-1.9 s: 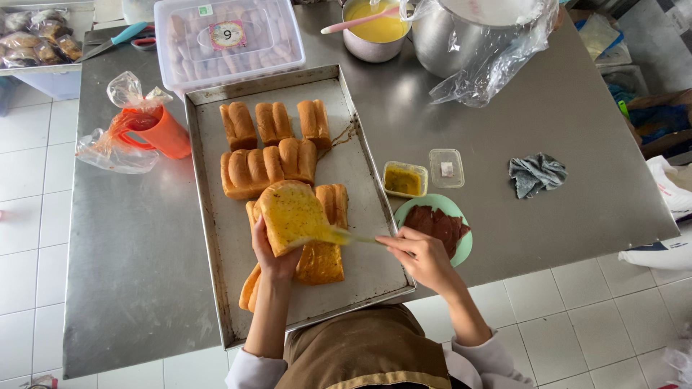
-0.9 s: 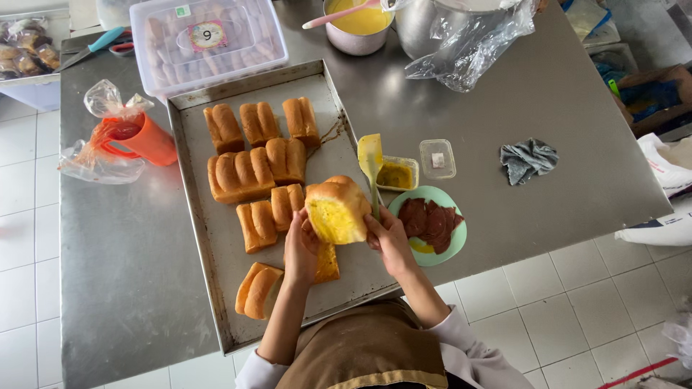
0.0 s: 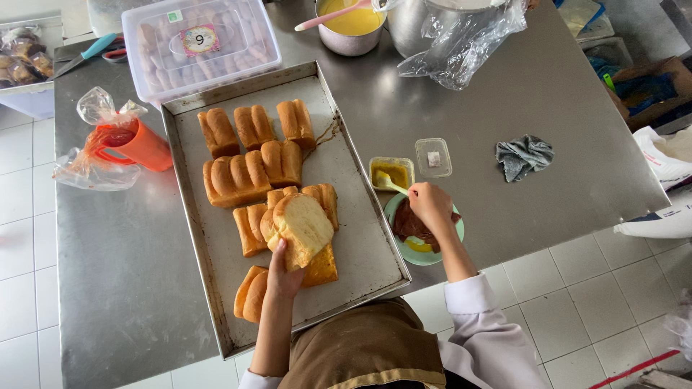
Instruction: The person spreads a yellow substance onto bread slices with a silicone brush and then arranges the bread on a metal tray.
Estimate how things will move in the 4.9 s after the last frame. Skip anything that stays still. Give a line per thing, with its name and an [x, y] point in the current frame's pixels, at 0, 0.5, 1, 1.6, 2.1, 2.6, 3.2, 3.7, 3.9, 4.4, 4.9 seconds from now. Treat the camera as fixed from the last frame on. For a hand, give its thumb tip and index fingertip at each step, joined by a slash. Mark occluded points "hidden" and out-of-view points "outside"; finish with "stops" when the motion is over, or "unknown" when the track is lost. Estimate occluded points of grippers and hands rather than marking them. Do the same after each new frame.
yellow silicone spatula: [396, 187] [395, 197] [340, 219] [331, 252] [335, 233] [337, 257] [292, 240] [275, 264] [304, 256] [338, 228] [326, 237]
thick bread slice: [298, 228] [304, 224] [304, 224] [300, 222] [299, 228] [278, 228] [200, 281] [235, 328] [257, 326] [312, 276] [306, 275]
thick bread slice: [320, 267] [320, 267] [320, 267] [320, 267] [320, 267] [320, 267] [301, 269] [309, 273] [319, 269] [346, 259] [336, 265]
left hand: [281, 242]/[294, 227] [288, 236]/[300, 220] [276, 229]/[302, 211] [273, 227]/[297, 213] [271, 229]/[296, 215] [248, 233]/[275, 214] [181, 308]/[195, 266] [239, 350]/[215, 311] [279, 340]/[234, 291] [326, 290]/[298, 259] [315, 299]/[301, 252]
right hand: [413, 192]/[411, 194] [412, 220]/[405, 217] [372, 237]/[371, 237] [372, 248]/[371, 248] [369, 241]/[369, 237] [375, 250]/[374, 248] [307, 261]/[309, 261] [304, 256]/[291, 256] [320, 256]/[322, 253] [346, 237]/[357, 242] [337, 245]/[342, 245]

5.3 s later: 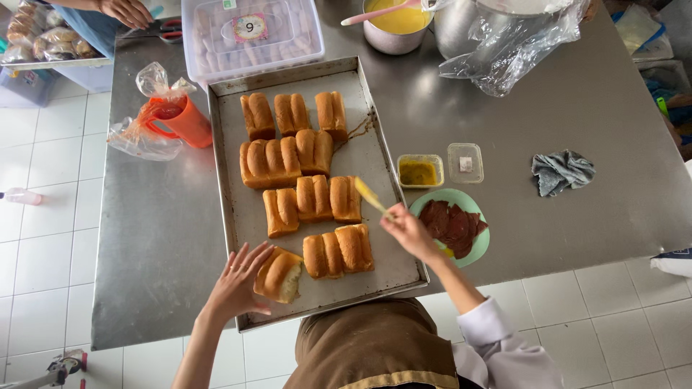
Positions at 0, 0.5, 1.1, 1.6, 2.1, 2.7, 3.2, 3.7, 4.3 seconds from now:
yellow silicone spatula: [376, 203] [437, 180] [435, 184] [440, 188] [441, 184] [413, 190] [399, 183] [378, 199] [359, 202]
thick bread slice: [278, 274] [284, 274] [250, 254] [290, 205] [369, 157] [384, 164] [363, 168] [343, 173] [347, 187]
left hand: [274, 318]/[274, 244] [277, 301]/[285, 243] [262, 284]/[248, 240] [271, 222]/[300, 191] [339, 157]/[360, 149] [354, 159]/[371, 156] [332, 165]/[353, 155] [314, 174]/[332, 164] [322, 188]/[337, 178]
right hand: [380, 221]/[383, 224] [460, 189]/[453, 182] [460, 198]/[454, 190] [449, 215]/[448, 204] [446, 210]/[441, 200] [430, 208]/[429, 194] [419, 209]/[414, 196] [401, 222]/[394, 211] [384, 221]/[377, 212]

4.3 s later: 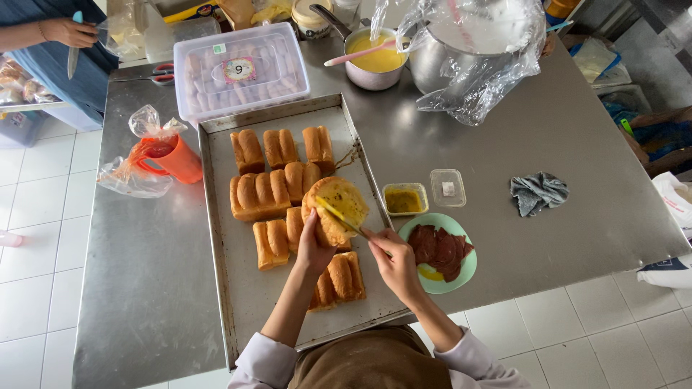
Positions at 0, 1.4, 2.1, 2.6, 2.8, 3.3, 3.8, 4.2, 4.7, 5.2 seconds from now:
yellow silicone spatula: [348, 224] [377, 193] [343, 221] [336, 243] [346, 233] [322, 258] [332, 226] [344, 213] [341, 224] [369, 213]
thick bread slice: [335, 210] [339, 223] [314, 213] [301, 216] [302, 219] [297, 216] [313, 230] [294, 263] [260, 302] [279, 288]
left hand: [313, 212]/[327, 201] [307, 219]/[316, 209] [294, 222]/[308, 206] [282, 226]/[294, 207] [276, 231]/[294, 212] [273, 228]/[295, 215] [282, 234]/[298, 220] [269, 270]/[282, 243] [277, 298]/[232, 313] [286, 332]/[257, 319]
right hand: [374, 242]/[367, 233] [373, 226]/[364, 230] [375, 237]/[365, 226] [371, 252]/[360, 245] [372, 247]/[362, 241] [362, 260]/[352, 254] [367, 245]/[350, 234] [374, 232]/[362, 223] [363, 239]/[352, 229] [389, 230]/[379, 221]

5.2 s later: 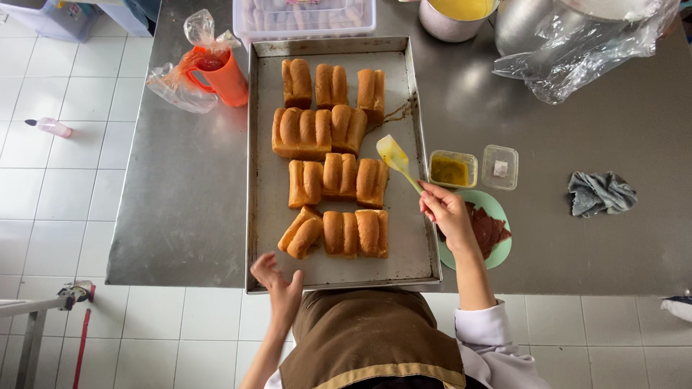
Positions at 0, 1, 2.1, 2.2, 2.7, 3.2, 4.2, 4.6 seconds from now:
yellow silicone spatula: [407, 173] [474, 172] [459, 182] [461, 180] [387, 176] [375, 187] [375, 187] [388, 169]
thick bread slice: [339, 175] [339, 175] [311, 148] [317, 152] [354, 177] [354, 179] [347, 179] [346, 173]
left hand: [299, 267]/[274, 249] [324, 202]/[324, 166] [283, 153]/[301, 138] [316, 170]/[305, 143] [322, 172]/[347, 162] [323, 170]/[348, 162] [316, 171]/[337, 161] [317, 179]/[336, 170]
right hand: [423, 195]/[416, 184] [485, 192]/[483, 185] [479, 203]/[474, 201] [477, 205]/[473, 201] [416, 201]/[412, 188] [410, 204]/[402, 195] [403, 210]/[398, 201] [401, 201]/[394, 195]

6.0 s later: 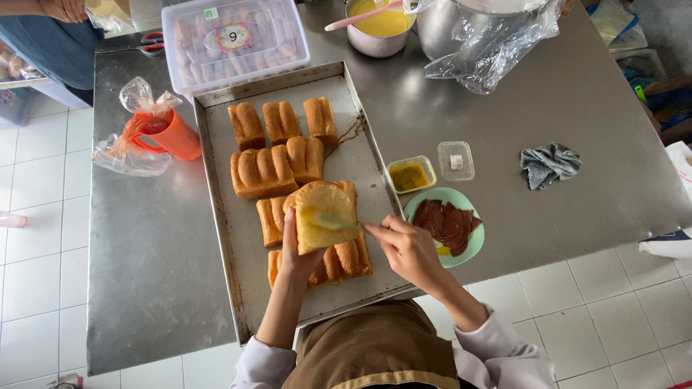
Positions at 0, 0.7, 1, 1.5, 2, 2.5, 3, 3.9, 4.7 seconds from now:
yellow silicone spatula: [346, 224] [359, 229] [351, 241] [353, 212] [359, 178] [357, 181] [380, 168] [420, 186] [344, 214]
thick bread slice: [323, 215] [313, 215] [308, 214] [312, 228] [308, 195] [319, 195] [295, 208] stops
thick bread slice: [270, 220] [270, 220] [270, 220] [270, 220] [270, 220] [270, 220] [280, 216] [257, 212] [321, 215]
left hand: [289, 211]/[316, 199] [275, 207]/[306, 197] [270, 204]/[300, 193] [282, 218]/[305, 214] [316, 214]/[298, 174] [320, 219]/[297, 181] [297, 246]/[279, 199] [225, 229]/[243, 201] [289, 213]/[313, 198]
right hand: [384, 235]/[371, 226] [392, 238]/[380, 227] [390, 244]/[375, 235] [389, 222]/[378, 213] [377, 198]/[371, 191] [370, 199]/[364, 197] [395, 191]/[391, 185] [439, 202]/[434, 196] [376, 224]/[367, 216]

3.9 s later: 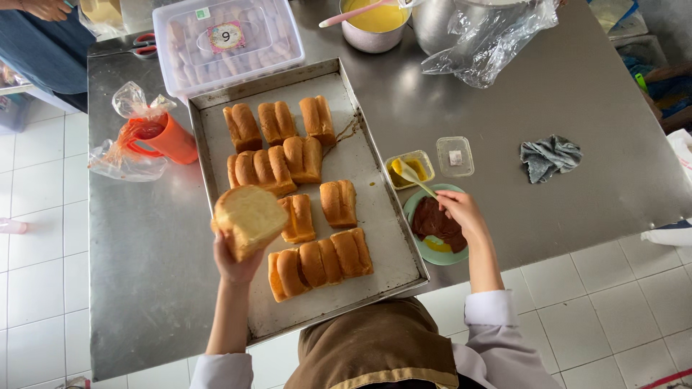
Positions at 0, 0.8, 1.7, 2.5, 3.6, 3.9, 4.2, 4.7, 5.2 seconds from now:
yellow silicone spatula: [418, 183] [341, 216] [346, 210] [342, 223] [372, 182] [408, 167] [412, 181] [408, 181] [418, 178]
thick bread slice: [251, 219] [318, 219] [318, 219] [309, 221] [342, 217] [321, 223] [308, 219] stops
left hand: [221, 234]/[239, 205] [286, 216]/[310, 200] [289, 221]/[308, 203] [277, 222]/[300, 204] [325, 222]/[326, 206] [315, 230]/[320, 217] [296, 229]/[302, 213] [303, 230]/[309, 218] [305, 232]/[312, 218]
right hand: [439, 198]/[434, 193] [374, 225]/[365, 217] [374, 225]/[364, 217] [374, 230]/[364, 223] [376, 218]/[366, 218] [418, 192]/[414, 188] [429, 191]/[428, 194] [423, 187]/[423, 192] [436, 188]/[432, 187]

